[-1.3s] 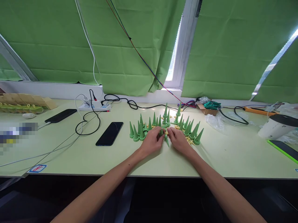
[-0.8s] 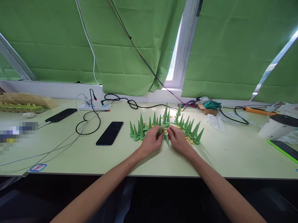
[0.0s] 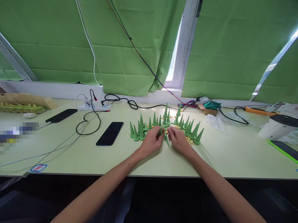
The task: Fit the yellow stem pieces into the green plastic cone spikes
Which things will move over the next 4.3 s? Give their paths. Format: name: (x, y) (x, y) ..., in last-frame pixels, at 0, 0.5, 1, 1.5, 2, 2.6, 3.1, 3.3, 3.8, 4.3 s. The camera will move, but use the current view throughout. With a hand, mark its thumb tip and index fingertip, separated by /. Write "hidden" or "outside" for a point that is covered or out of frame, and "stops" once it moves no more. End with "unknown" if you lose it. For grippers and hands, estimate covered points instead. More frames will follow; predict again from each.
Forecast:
right hand: (168, 129)/(171, 137) (168, 129)/(171, 137) (167, 129)/(168, 136) (166, 134)/(164, 133) (166, 135)/(166, 136) stops

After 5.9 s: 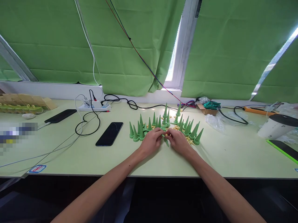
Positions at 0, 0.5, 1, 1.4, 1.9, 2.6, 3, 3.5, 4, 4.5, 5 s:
left hand: (159, 136)/(167, 137) (159, 136)/(166, 137) (159, 136)/(166, 137) (159, 136)/(166, 137) (159, 135)/(166, 135) (161, 139)/(166, 134) (164, 139)/(167, 135) (165, 138)/(168, 136) (167, 141)/(169, 143) (167, 142)/(169, 144) (168, 143)/(169, 145)
right hand: (167, 135)/(167, 137) (167, 136)/(167, 138) (167, 136)/(167, 138) (167, 136)/(167, 138) (166, 135)/(165, 137) (164, 135)/(164, 135) (166, 135)/(165, 136) (172, 130)/(171, 130) (170, 118)/(168, 118) (171, 118)/(169, 119) (171, 117)/(170, 121)

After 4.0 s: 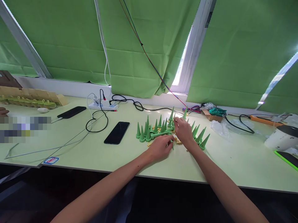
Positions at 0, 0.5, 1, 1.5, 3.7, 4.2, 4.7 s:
right hand: (175, 121)/(173, 121) (176, 121)/(174, 122) (176, 121)/(175, 124) (176, 122)/(176, 123) (178, 136)/(175, 134) (172, 131)/(168, 127) (172, 131)/(168, 128)

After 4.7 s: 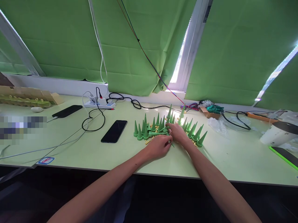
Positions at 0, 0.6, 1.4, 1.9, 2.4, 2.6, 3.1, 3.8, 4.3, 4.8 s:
yellow stem piece: hidden hidden hidden hidden hidden hidden hidden (174, 116) (168, 124) (171, 129)
left hand: (170, 143)/(170, 147) (170, 143)/(170, 147) (170, 144)/(171, 147) (170, 144)/(171, 147) (170, 144)/(171, 148) (170, 144)/(171, 147) (170, 144)/(172, 146) (170, 135)/(169, 132) (169, 137)/(165, 141) (168, 140)/(164, 141)
right hand: (170, 129)/(166, 126) (176, 126)/(173, 127) stops

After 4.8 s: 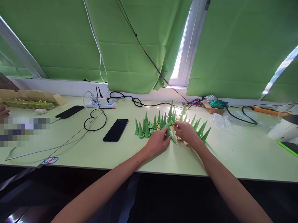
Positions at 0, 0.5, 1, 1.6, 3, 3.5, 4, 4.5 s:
yellow stem piece: (173, 126) (173, 126) (172, 127) (172, 127) (170, 124) (171, 121) (169, 125) (168, 125)
left hand: (170, 137)/(166, 139) (170, 133)/(167, 137) (170, 133)/(166, 137) (171, 133)/(166, 137) (167, 134)/(164, 135) (168, 126)/(165, 132) stops
right hand: (176, 127)/(175, 129) (175, 128)/(173, 127) (172, 129)/(169, 127) (174, 129)/(170, 128) (171, 123)/(173, 126) (173, 121)/(174, 122) (170, 127)/(171, 126) (170, 125)/(170, 127)

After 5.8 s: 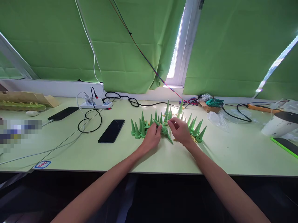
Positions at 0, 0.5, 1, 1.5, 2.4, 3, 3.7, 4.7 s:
green plastic cone spike: (159, 125) (159, 125) (160, 125) (162, 125) (164, 124) (166, 126) (166, 125) (165, 128)
left hand: (161, 125)/(162, 130) (161, 124)/(162, 127) (162, 125)/(162, 128) (163, 127)/(163, 129) (162, 128)/(163, 124) (164, 122)/(165, 132) (168, 130)/(164, 133) (162, 121)/(161, 133)
right hand: (168, 122)/(169, 126) (166, 125)/(167, 129) (166, 125)/(167, 130) (165, 124)/(168, 130) (168, 120)/(172, 129) (168, 120)/(172, 128) (169, 122)/(175, 130) (167, 121)/(170, 128)

